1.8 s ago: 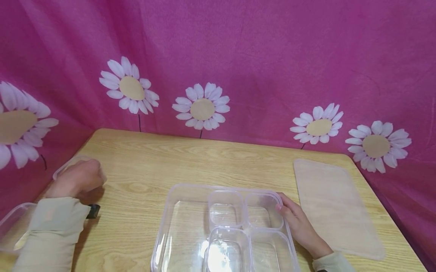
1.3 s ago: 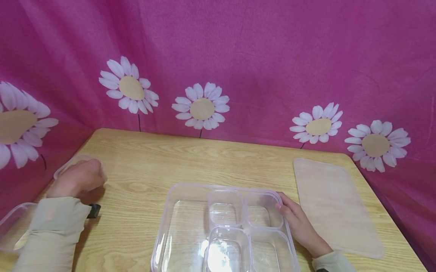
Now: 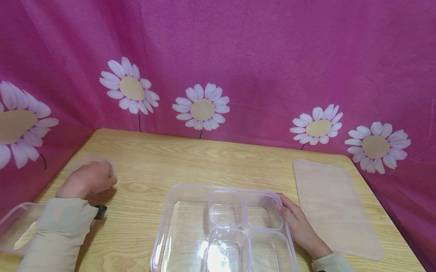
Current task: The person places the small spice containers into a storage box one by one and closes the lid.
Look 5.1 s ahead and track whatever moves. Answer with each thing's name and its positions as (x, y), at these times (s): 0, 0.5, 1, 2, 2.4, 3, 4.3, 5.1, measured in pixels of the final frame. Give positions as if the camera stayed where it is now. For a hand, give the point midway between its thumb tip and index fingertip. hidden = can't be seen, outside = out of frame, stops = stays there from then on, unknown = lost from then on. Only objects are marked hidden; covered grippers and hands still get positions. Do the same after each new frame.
small clear plastic container: (91, 171) (108, 172) (126, 169) (165, 168) (180, 177) (186, 196) (189, 205) (190, 205)
left hand: (116, 179) (127, 179) (142, 175) (174, 186) (192, 195) (196, 212) (199, 223) (197, 228)

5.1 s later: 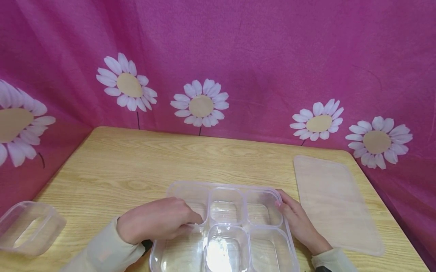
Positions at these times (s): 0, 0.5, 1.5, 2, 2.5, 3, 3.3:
left hand: (196, 226) (197, 222) (196, 219) (196, 219) (193, 215) (191, 198) (168, 172)

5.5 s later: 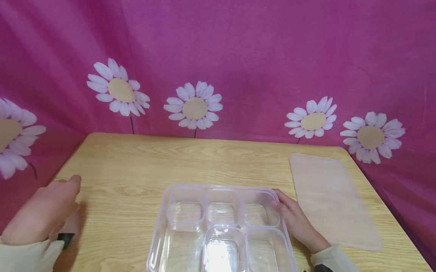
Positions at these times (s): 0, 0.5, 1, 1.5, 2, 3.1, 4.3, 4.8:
small clear plastic container: (58, 223) (76, 215) (94, 208) (101, 204) (97, 205) (98, 192) (112, 188) (124, 182)
left hand: (84, 194) (104, 189) (120, 186) (126, 187) (124, 187) (121, 194) (131, 189) (140, 189)

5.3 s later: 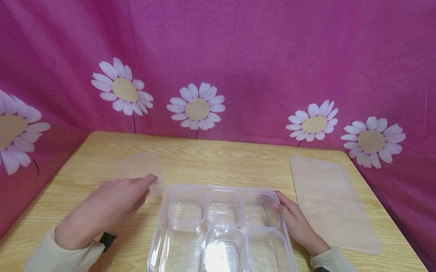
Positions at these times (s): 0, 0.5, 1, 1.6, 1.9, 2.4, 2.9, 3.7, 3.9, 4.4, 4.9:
small clear plastic container: (141, 176) (148, 177) (160, 185) (173, 201) (181, 214) (180, 226) (179, 234) (181, 245) (181, 246) (180, 248) (180, 250)
left hand: (154, 189) (160, 193) (172, 200) (182, 228) (188, 241) (194, 263) outside outside outside outside outside

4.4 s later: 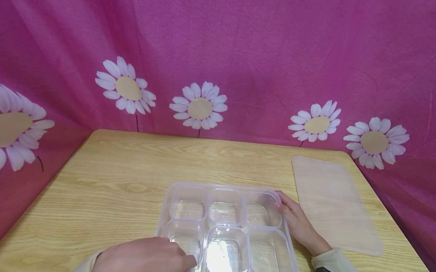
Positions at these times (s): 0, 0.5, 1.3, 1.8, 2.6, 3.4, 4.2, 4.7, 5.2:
left hand: outside outside outside outside (189, 269) (179, 178) (184, 173) (192, 176) (194, 183)

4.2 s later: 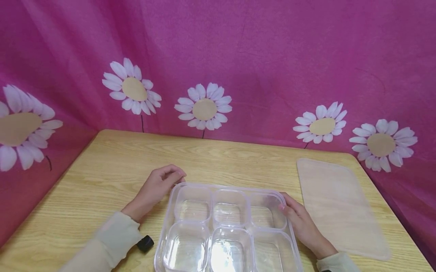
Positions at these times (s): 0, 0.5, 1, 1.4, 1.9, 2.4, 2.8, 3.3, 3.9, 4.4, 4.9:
translucent rectangular box lid: (341, 207) (341, 207) (341, 207) (341, 207) (341, 207) (341, 207) (341, 207) (341, 207) (340, 207) (340, 207) (317, 189)
left hand: (188, 173) (197, 177) (198, 184) stops
right hand: (276, 197) (276, 196) (276, 197) (276, 197) (282, 188) (287, 185) (294, 185) (296, 191) (300, 200) (306, 206) (309, 206)

